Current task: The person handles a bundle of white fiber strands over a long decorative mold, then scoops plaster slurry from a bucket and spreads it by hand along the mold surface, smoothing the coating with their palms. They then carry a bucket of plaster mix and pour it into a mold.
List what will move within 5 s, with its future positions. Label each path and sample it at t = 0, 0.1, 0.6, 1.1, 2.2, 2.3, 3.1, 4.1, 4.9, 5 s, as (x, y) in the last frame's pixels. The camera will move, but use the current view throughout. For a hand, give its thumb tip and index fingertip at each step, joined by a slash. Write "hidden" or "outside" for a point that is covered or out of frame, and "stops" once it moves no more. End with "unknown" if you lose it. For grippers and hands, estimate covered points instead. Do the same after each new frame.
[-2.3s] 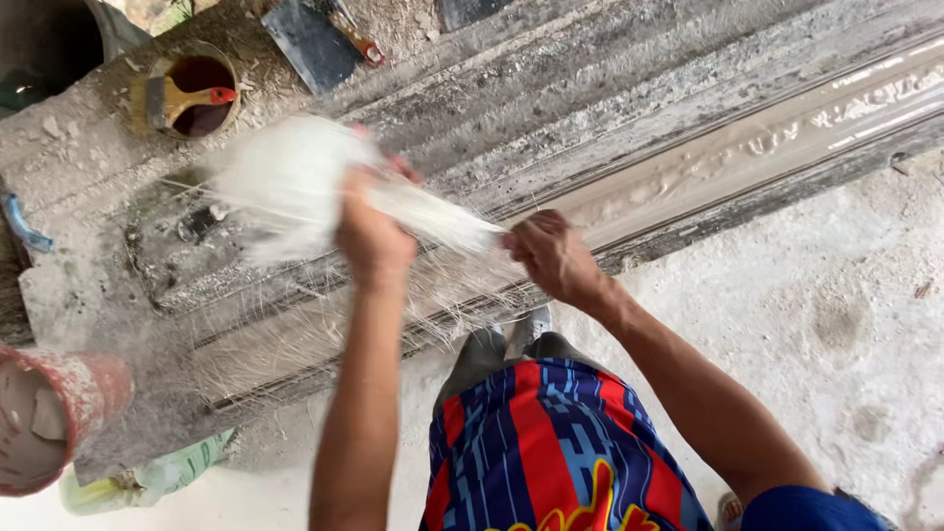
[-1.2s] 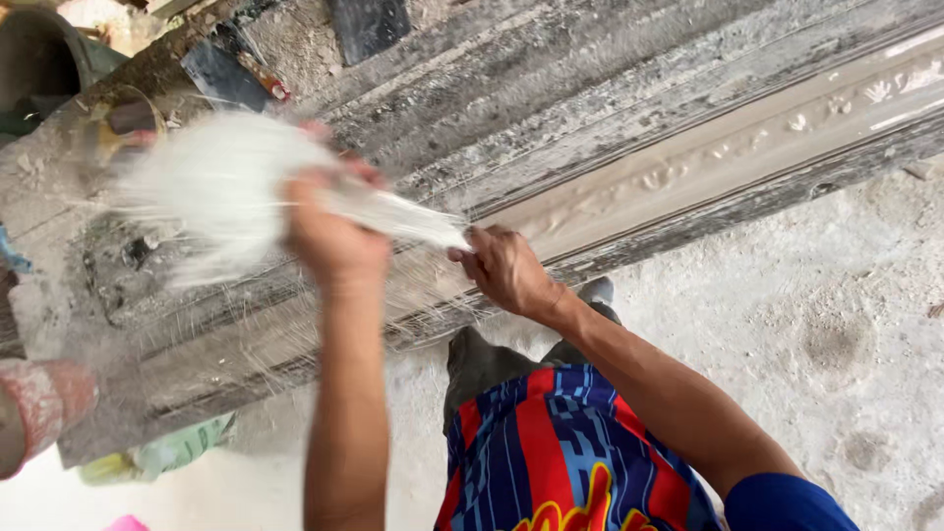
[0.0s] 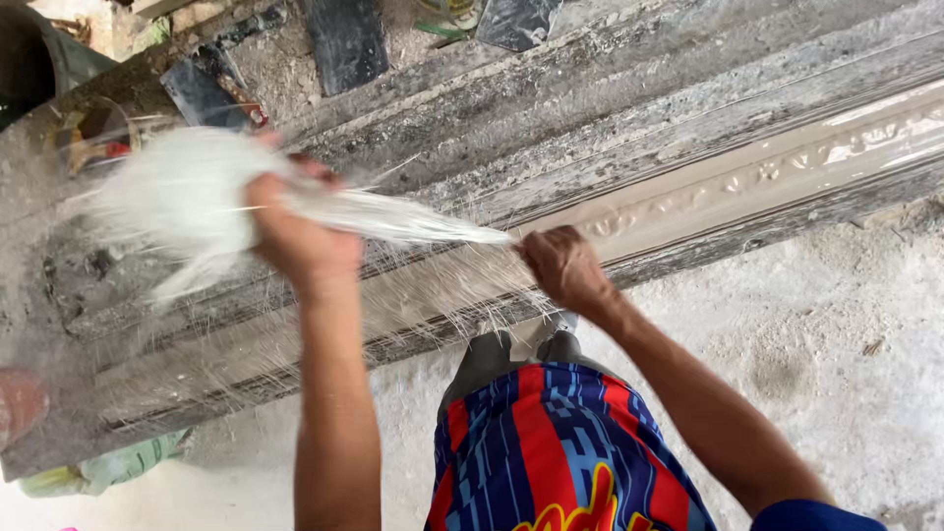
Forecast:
bundle of white fiber strands: (199, 202) (135, 208) (218, 163) (371, 141) (437, 139) (354, 134) (593, 158) (665, 38) (785, 79) (723, 26)
left hand: (272, 177)/(271, 147) (232, 175)/(227, 147) (286, 142)/(292, 108) (430, 124)/(417, 86) (486, 115)/(474, 80) (437, 111)/(421, 79) (630, 154)/(613, 137) (709, 10)/outside (849, 57)/(832, 53) (770, 24)/(773, 19)
right hand: (526, 244)/(537, 256) (560, 240)/(557, 235) (574, 248)/(581, 252) (570, 233)/(579, 237) (709, 196)/(701, 208) (709, 214)/(730, 219) (780, 151)/(772, 133) (830, 161)/(830, 161) (872, 130)/(861, 150) (873, 126)/(875, 139)

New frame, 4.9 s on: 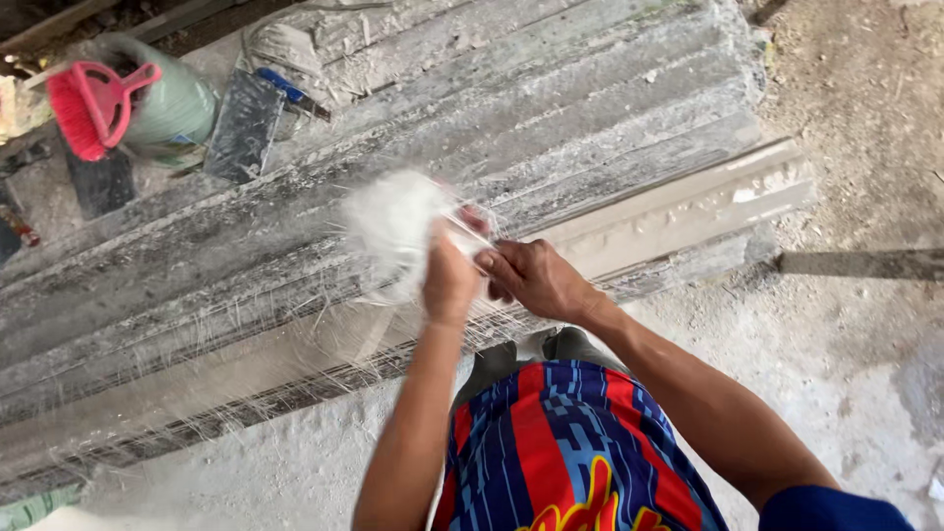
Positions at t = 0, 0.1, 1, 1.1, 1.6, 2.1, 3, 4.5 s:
bundle of white fiber strands: (404, 229) (320, 196) (427, 190) (465, 177) (459, 169) (365, 109) (440, 54) (583, 63)
left hand: (449, 212)/(459, 199) (367, 190)/(386, 179) (457, 177)/(441, 160) (482, 164)/(487, 142) (500, 160)/(517, 152) (408, 101)/(425, 77) (487, 50)/(500, 33) (609, 52)/(641, 48)
right hand: (496, 266)/(506, 276) (508, 258)/(523, 265) (600, 207)/(610, 182) (553, 231)/(553, 238) (605, 196)/(629, 160) (698, 181)/(729, 169) (668, 183)/(661, 195) (814, 126)/(828, 128)

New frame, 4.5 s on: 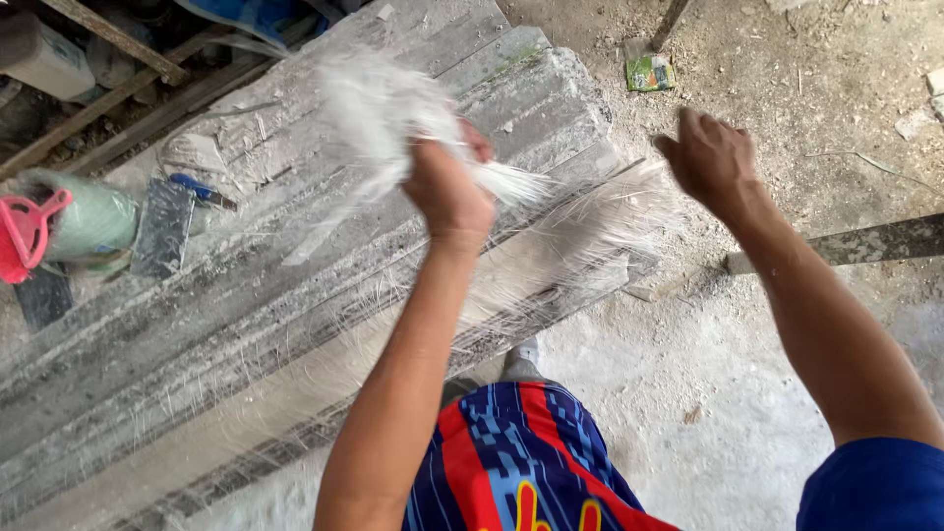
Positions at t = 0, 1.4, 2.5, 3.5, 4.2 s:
bundle of white fiber strands: (395, 125) outside (85, 300) (118, 523) outside
left hand: (413, 114)/(444, 106) outside (90, 294)/(138, 268) (130, 520)/(158, 494) outside
right hand: (656, 139)/(674, 138) (354, 291)/(375, 294) (501, 227)/(523, 219) (315, 337)/(317, 297) outside

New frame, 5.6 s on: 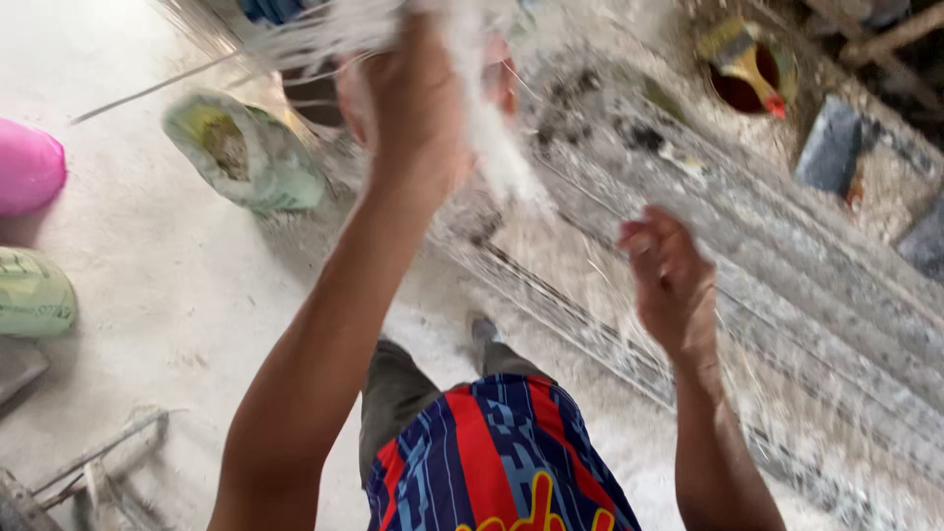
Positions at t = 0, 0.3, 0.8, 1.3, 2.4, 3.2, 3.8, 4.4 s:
bundle of white fiber strands: (406, 32) outside outside outside hidden hidden hidden hidden
left hand: outside/(462, 29) outside outside outside outside outside outside (213, 315)/(242, 298)
right hand: (634, 239)/(643, 219) (368, 254)/(379, 235) (108, 219)/(120, 204) outside outside outside (113, 410)/(177, 424) (179, 406)/(215, 415)

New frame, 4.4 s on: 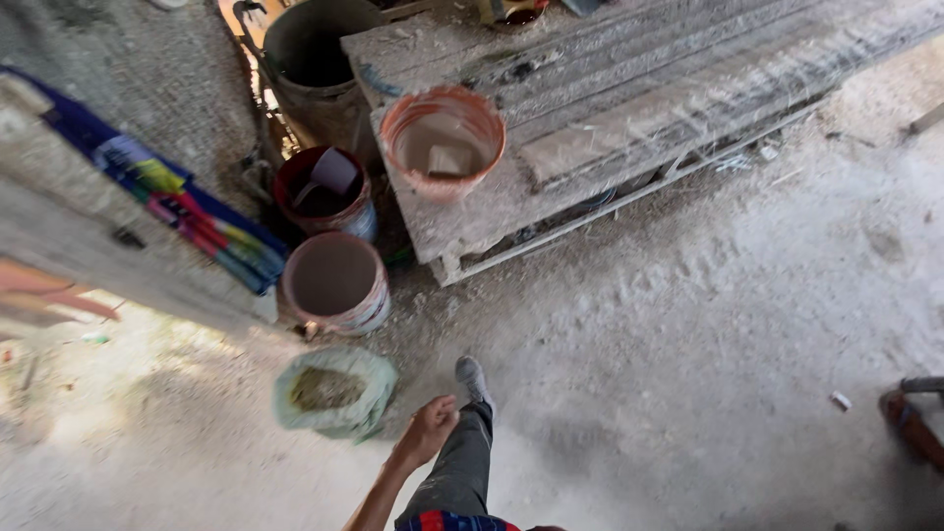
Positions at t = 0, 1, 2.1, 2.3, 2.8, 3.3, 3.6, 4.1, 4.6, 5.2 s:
small white plastic scoop container: (450, 159) (416, 165) (518, 108) (526, 128) (509, 130) (586, 98) (638, 81) (731, 48) (817, 14) outside
left hand: (460, 408)/(455, 389) (429, 203)/(407, 216) (495, 191)/(487, 201) (511, 179)/(508, 188) (520, 168)/(515, 179) (603, 154)/(594, 163) (647, 133)/(635, 144) (729, 97)/(718, 107) (803, 50)/(786, 61) (869, 26)/(847, 40)
right hand: (523, 493)/(542, 483) (426, 183)/(395, 151) (524, 98)/(507, 96) (527, 120)/(517, 113) (507, 123)/(497, 110) (584, 95)/(573, 79) (638, 80)/(624, 62) (736, 50)/(717, 32) (823, 15)/outside outside

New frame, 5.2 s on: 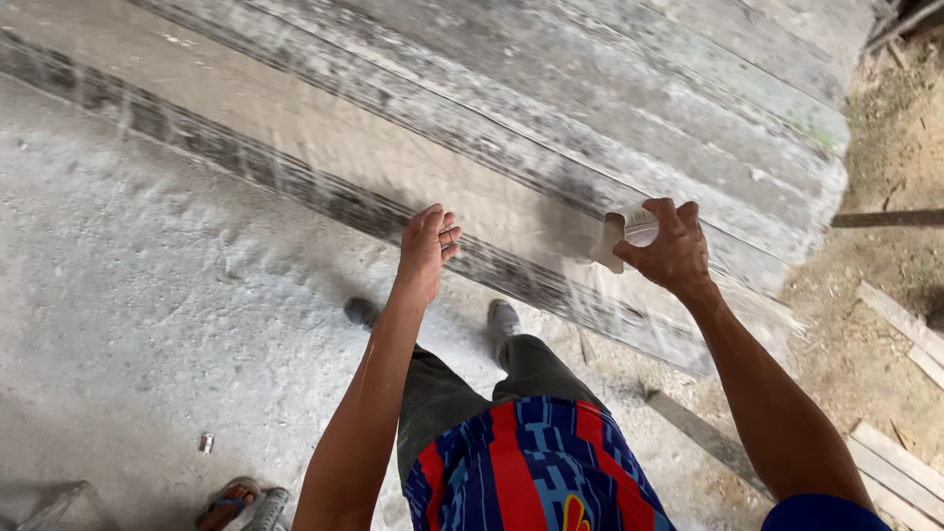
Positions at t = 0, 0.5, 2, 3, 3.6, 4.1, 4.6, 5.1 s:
small white plastic scoop container: (627, 236) (761, 316) outside outside outside outside outside outside
left hand: (438, 207)/(444, 203) (503, 246)/(501, 242) (26, 103)/(66, 104) outside outside outside outside outside
right hand: (618, 252)/(649, 206) (748, 329)/(787, 292) outside outside outside outside outside outside

